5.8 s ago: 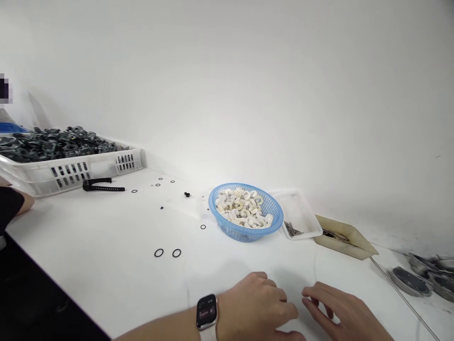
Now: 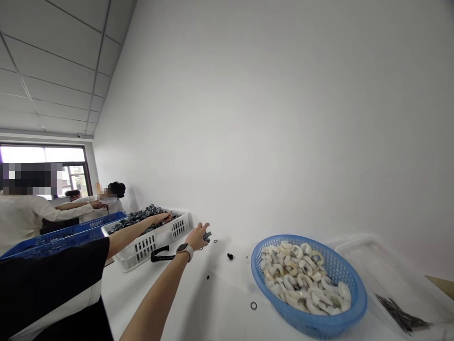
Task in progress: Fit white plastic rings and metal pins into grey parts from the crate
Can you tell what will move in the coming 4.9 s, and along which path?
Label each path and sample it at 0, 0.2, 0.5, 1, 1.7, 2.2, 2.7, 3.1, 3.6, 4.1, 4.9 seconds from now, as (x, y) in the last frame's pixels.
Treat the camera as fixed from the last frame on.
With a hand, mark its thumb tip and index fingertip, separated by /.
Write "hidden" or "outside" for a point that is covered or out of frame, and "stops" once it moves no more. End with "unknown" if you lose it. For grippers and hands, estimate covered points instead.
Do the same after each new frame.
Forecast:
grey metal housing: (206, 236) (226, 233) (344, 339) outside outside outside hidden hidden hidden outside outside
white plastic ring: hidden hidden hidden hidden hidden hidden hidden hidden (316, 288) outside outside
left hand: (210, 235)/(209, 229) (234, 238)/(236, 225) (313, 340)/(330, 303) outside outside outside outside outside outside outside outside

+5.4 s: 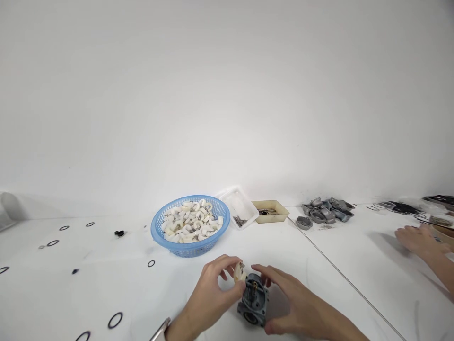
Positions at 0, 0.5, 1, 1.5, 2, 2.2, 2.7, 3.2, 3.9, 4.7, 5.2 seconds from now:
white plastic ring: (240, 275) (250, 291) (252, 291) (249, 293) (249, 294) (249, 292) (251, 294) (251, 298) (248, 294) stops
left hand: (239, 281)/(245, 266) (251, 305)/(253, 285) (254, 306)/(258, 286) (250, 303)/(259, 282) (257, 313)/(259, 280) (253, 306)/(255, 278) (259, 311)/(256, 287) (261, 311)/(256, 292) (248, 303)/(247, 279) (249, 306)/(252, 288) (251, 297)/(254, 283)
right hand: (271, 339)/(253, 267) outside/(254, 266) (274, 325)/(255, 266) (270, 324)/(251, 269) (281, 336)/(257, 265) (270, 265)/(259, 244) (235, 221)/(236, 216) (235, 217)/(235, 213) (238, 213)/(239, 208) (252, 243)/(252, 243) (258, 276)/(258, 273)

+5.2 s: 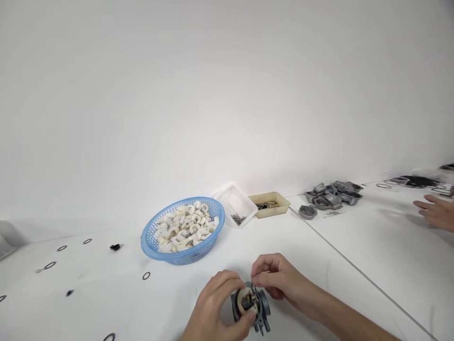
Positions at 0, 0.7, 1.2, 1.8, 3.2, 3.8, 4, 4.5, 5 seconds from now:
right hand: (254, 281)/(255, 277) (254, 273)/(252, 282) (254, 276)/(255, 286) (258, 271)/(247, 265) (261, 295)/(246, 269) (262, 305)/(247, 279) (267, 305)/(247, 279) (267, 306)/(246, 285) (268, 307)/(246, 288)

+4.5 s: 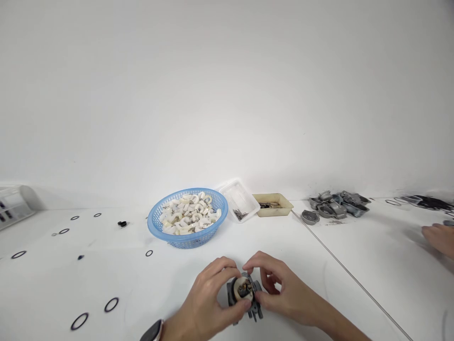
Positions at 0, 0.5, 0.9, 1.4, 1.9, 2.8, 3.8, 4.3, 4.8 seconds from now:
grey metal housing: (246, 294) (246, 295) (246, 294) (246, 294) (247, 295) (245, 295) (262, 280) (390, 247) (383, 254)
white plastic ring: (242, 288) (242, 289) (242, 288) (242, 289) (243, 289) (242, 288) (263, 273) hidden hidden
left hand: (241, 297)/(246, 281) (243, 296)/(247, 281) (242, 297)/(246, 281) (243, 298)/(246, 282) (241, 298)/(245, 282) (246, 295)/(245, 275) (226, 269)/(238, 265) (248, 312)/(249, 290) (247, 309)/(247, 291)
right hand: (260, 296)/(243, 274) (261, 297)/(243, 277) (261, 298)/(243, 280) (260, 297)/(244, 280) (261, 298)/(244, 279) (258, 305)/(242, 276) (267, 294)/(255, 256) (376, 226)/(381, 224) (361, 207)/(367, 199)

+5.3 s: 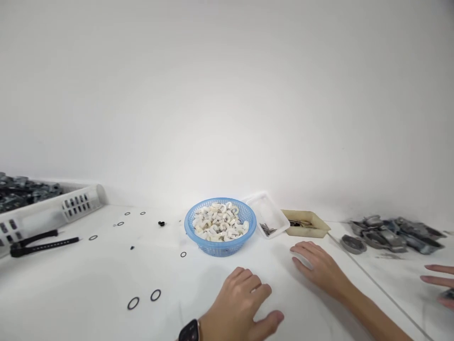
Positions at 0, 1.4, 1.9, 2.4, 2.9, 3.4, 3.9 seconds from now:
left hand: (276, 311)/(269, 301) (258, 282)/(257, 281) (256, 280)/(256, 279) (253, 278)/(253, 275) (253, 280)/(254, 276) (254, 280)/(256, 276) (256, 282)/(258, 279)
right hand: (295, 255)/(292, 253) (292, 280)/(291, 286) (291, 281)/(289, 285) (293, 279)/(288, 284) (294, 280)/(289, 284) (294, 282)/(288, 287) (294, 284)/(288, 290)

